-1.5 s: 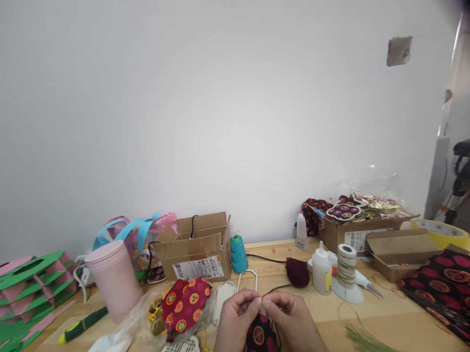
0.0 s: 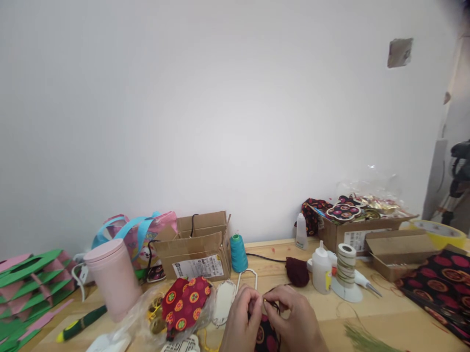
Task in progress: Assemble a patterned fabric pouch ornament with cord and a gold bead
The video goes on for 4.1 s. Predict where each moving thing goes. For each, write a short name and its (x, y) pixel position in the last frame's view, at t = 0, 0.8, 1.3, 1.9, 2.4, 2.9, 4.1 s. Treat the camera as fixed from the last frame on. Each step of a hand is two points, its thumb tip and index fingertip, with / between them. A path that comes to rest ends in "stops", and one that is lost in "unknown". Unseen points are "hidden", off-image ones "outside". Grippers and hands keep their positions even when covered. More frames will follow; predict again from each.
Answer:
dark patterned fabric pouch ornament: (266, 336) (263, 332) (263, 333) (258, 332) (258, 332) (258, 332) (280, 314)
dark maroon cord: (273, 290) (265, 300) (264, 301) (259, 296) (260, 306) (262, 306) (284, 270)
left hand: (262, 297)/(265, 308) (262, 296)/(266, 305) (260, 297)/(261, 308) (248, 286)/(255, 293) (253, 292)/(253, 303) (262, 291)/(265, 296) (288, 326)/(285, 278)
right hand: (267, 301)/(261, 306) (267, 300)/(260, 304) (268, 303)/(261, 306) (266, 298)/(260, 305) (261, 310)/(259, 314) (257, 318)/(252, 306) (272, 271)/(282, 295)

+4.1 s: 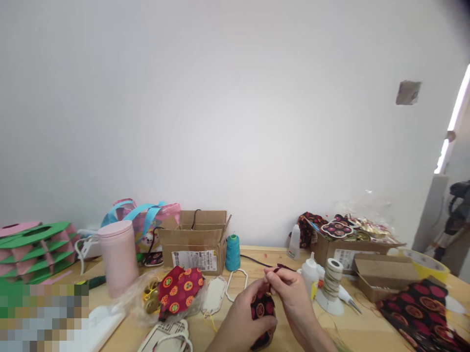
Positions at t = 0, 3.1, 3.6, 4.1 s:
dark maroon cord: (273, 273) (259, 302) (254, 298) (258, 316)
left hand: (269, 323)/(272, 280) (258, 317)/(257, 312) (249, 313)/(253, 314) (255, 317)/(260, 315)

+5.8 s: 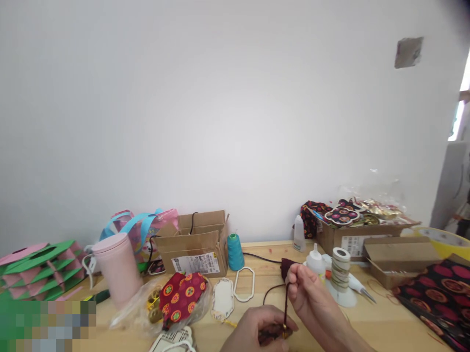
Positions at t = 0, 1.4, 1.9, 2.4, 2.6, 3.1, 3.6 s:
dark maroon cord: (286, 303) (282, 313) (268, 306) (267, 289) (264, 297) (266, 304) (265, 303)
left hand: (288, 346)/(296, 328) (284, 296)/(294, 310) (270, 289)/(274, 292) (261, 285)/(264, 293) (261, 285)/(265, 290) (264, 288)/(265, 297) (259, 286)/(262, 286)
right hand: (297, 269)/(292, 270) (276, 280)/(275, 292) (272, 277)/(257, 280) (259, 294)/(256, 311) (260, 294)/(254, 303) (261, 295)/(264, 316) (266, 287)/(267, 306)

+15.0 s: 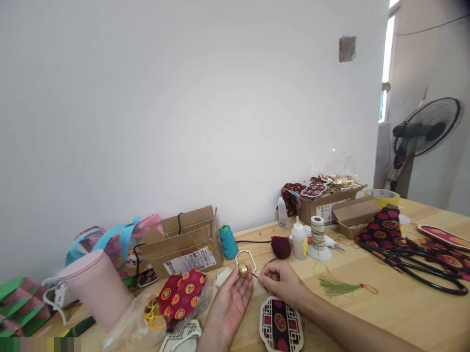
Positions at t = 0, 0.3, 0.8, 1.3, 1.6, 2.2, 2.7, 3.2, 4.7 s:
dark maroon cord: (260, 275) (258, 275) (262, 281) (261, 290) (262, 290) (263, 291) (262, 289) (261, 293) (260, 284)
gold bead: (243, 270) (248, 278) (243, 280) hidden hidden hidden hidden hidden hidden
left hand: (241, 268)/(243, 266) (248, 269)/(248, 267) (250, 270)/(249, 273) (257, 275)/(256, 279) (259, 275)/(255, 274) (258, 276)/(256, 272) (256, 274)/(252, 271) (254, 275)/(251, 275) (257, 274)/(256, 273)
right hand: (259, 277)/(260, 285) (259, 275)/(258, 284) (260, 266)/(257, 276) (260, 272)/(253, 266) (258, 274)/(255, 274) (257, 273)/(258, 272) (255, 277)/(254, 275) (254, 279)/(254, 280) (254, 276)/(258, 286)

